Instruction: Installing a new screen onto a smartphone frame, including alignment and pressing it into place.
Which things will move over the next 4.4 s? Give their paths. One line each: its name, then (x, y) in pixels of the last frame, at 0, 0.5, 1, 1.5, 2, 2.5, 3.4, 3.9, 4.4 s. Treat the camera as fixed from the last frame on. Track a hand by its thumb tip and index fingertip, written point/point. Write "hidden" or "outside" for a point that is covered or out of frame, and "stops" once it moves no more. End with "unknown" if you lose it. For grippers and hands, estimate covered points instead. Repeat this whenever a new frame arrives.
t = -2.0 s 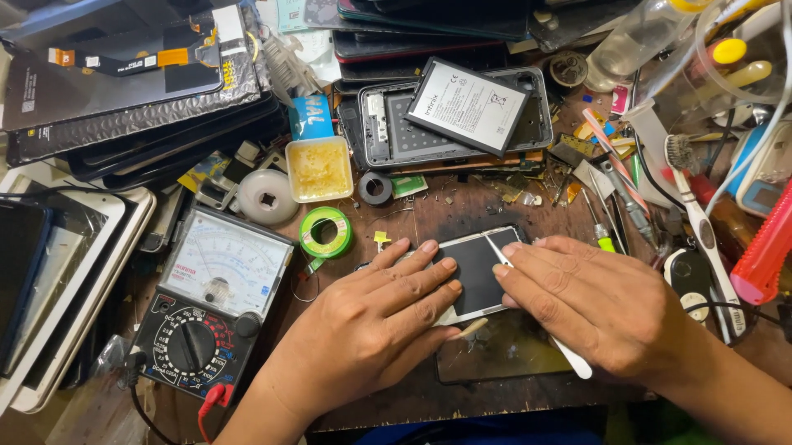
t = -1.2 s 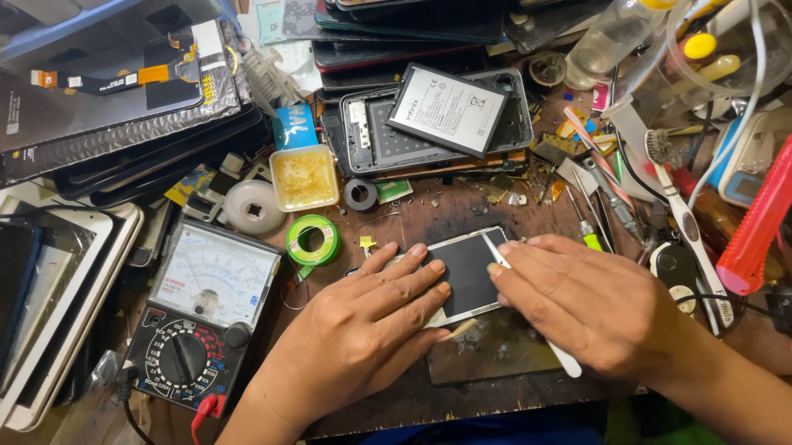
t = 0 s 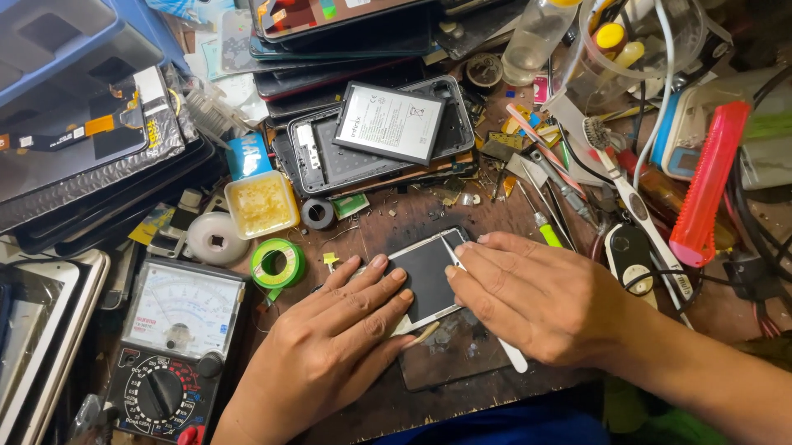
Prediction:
silver metal tweezers: (484, 305) (523, 291) (525, 286) (516, 287) (531, 292) (527, 290) (517, 289) (519, 246) (514, 226)
left hand: (412, 344)/(413, 299) (414, 341)/(413, 298) (413, 340)/(413, 298) (410, 341)/(414, 300) (413, 338)/(414, 300) (412, 339)/(412, 300) (411, 340)/(413, 300) (413, 335)/(410, 311) (407, 342)/(413, 319)
right hand: (464, 297)/(455, 274) (530, 287)/(485, 264) (523, 281)/(486, 255) (518, 277)/(478, 259) (512, 288)/(490, 262) (513, 285)/(486, 260) (509, 285)/(475, 260) (497, 241)/(472, 225) (467, 238)/(472, 234)

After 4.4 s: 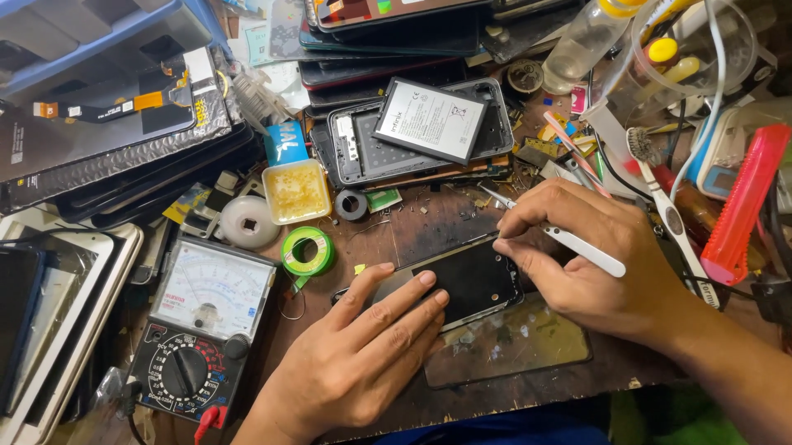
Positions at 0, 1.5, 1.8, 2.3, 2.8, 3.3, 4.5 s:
silver metal tweezers: (552, 231) (562, 211) (595, 261) (542, 309) (536, 308) (524, 307) (498, 319)
left hand: (438, 338)/(445, 316) (438, 354)/(438, 331) (436, 343)/(436, 319) stops
right hand: (501, 240)/(510, 235) (505, 214)/(514, 210) (552, 275)/(528, 223) (516, 289)/(497, 261) (514, 284)/(493, 256) (506, 282)/(490, 254) (485, 309)/(461, 275)

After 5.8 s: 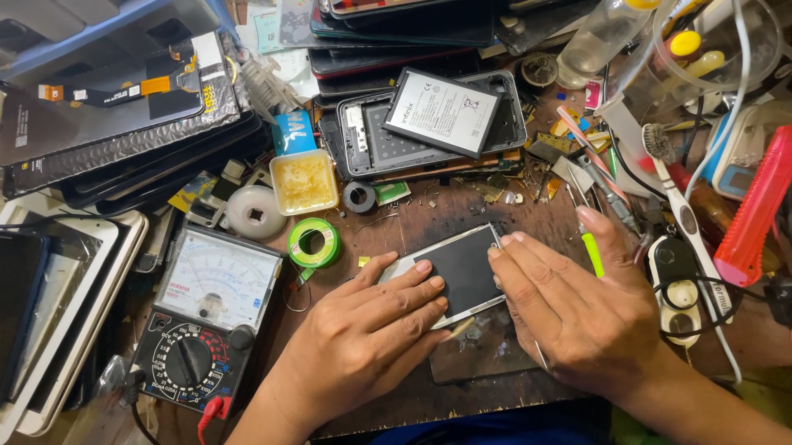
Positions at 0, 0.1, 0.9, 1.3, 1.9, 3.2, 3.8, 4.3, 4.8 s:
black and silver smartphone frame: (438, 283) (438, 282) (438, 282) (437, 282) (437, 281) (439, 286) (430, 274) (426, 287) (422, 288)
silver metal tweezers: (519, 297) (518, 297) (522, 305) (518, 300) (512, 300) (562, 276) (608, 224) (621, 258) (624, 255)
left hand: (445, 335)/(447, 307) (445, 334)/(447, 307) (444, 335)/(447, 308) (445, 334)/(446, 310) (444, 335)/(447, 310) (440, 340)/(442, 314) (425, 319)/(437, 287) (431, 318)/(451, 290) (437, 328)/(452, 291)
right hand: (515, 288)/(490, 255) (514, 280)/(494, 251) (513, 288)/(492, 260) (517, 288)/(492, 257) (508, 287)/(486, 257) (538, 272)/(514, 243) (576, 222)/(542, 215) (589, 267)/(571, 250) (596, 259)/(578, 255)

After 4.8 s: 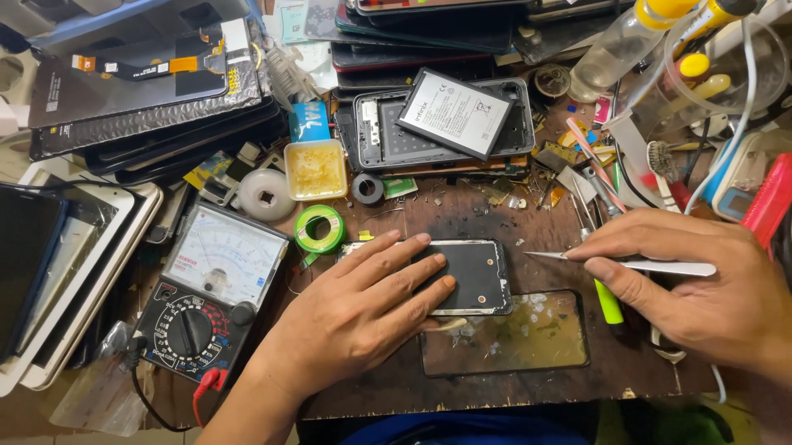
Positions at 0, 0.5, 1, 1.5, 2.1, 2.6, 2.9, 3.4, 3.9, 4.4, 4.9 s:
silver metal tweezers: (621, 262) (614, 264) (603, 247) (568, 247) (566, 247) (568, 247) (568, 246) (567, 245) (567, 245) (567, 242) (562, 241)
right hand: (593, 264)/(576, 259) (603, 270)/(601, 263) (610, 254)/(562, 234) (569, 263)/(517, 235) (568, 259)/(520, 234) (577, 259)/(522, 236) (575, 258)/(521, 236) (573, 257)/(520, 234) (571, 255)/(523, 235) (580, 262)/(517, 231) (571, 254)/(518, 230)

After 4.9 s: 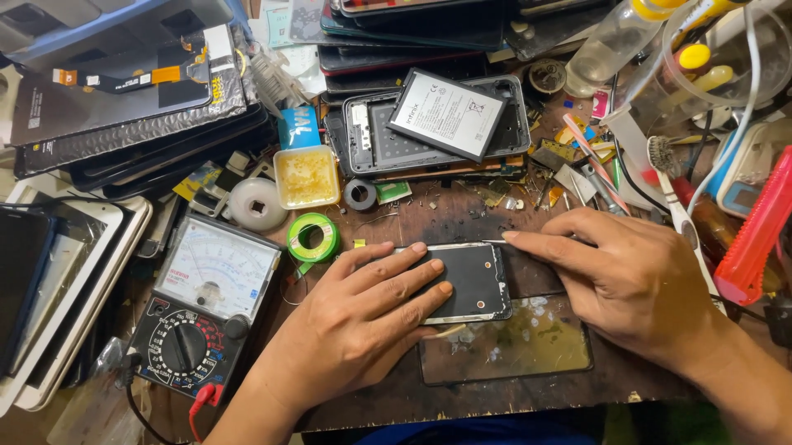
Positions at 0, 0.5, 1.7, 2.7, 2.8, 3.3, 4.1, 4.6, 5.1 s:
black and silver smartphone frame: (422, 286) (423, 285) (428, 284) (424, 284) (424, 283) (424, 284) (462, 303) (473, 332) (469, 317)
silver metal tweezers: (559, 242) (527, 236) (484, 247) (517, 203) (515, 212) (565, 261) (542, 223) (482, 236) (535, 230)
left hand: (436, 325)/(451, 290) (436, 327)/(451, 290) (434, 325)/(450, 290) (437, 322)/(447, 285) (439, 325)/(448, 285) (445, 327)/(447, 287) (445, 386)/(451, 316) (449, 367)/(451, 310) (451, 359)/(449, 301)
right hand: (570, 255)/(514, 232) (496, 247)/(488, 229) (473, 224)/(471, 238) (510, 207)/(505, 172) (490, 225)/(499, 181) (527, 287)/(515, 228) (528, 239)/(513, 206) (486, 241)/(459, 233) (543, 233)/(488, 208)

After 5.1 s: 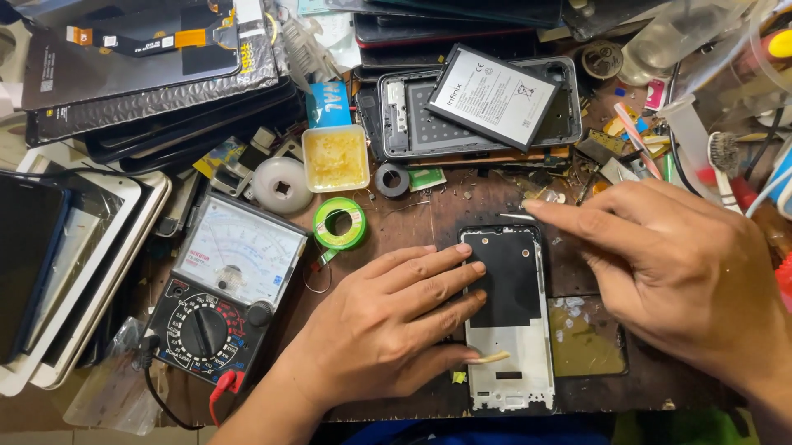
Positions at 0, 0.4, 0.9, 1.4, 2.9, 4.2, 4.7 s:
silver metal tweezers: (582, 229) (559, 235) stops
left hand: (486, 360)/(485, 300) (485, 343)/(487, 284) stops
right hand: (589, 232)/(532, 203) (573, 236)/(521, 217) (564, 232)/(515, 220) (560, 234)/(516, 221) (553, 237)/(514, 222) (543, 239)/(511, 220) (544, 240)/(508, 221)

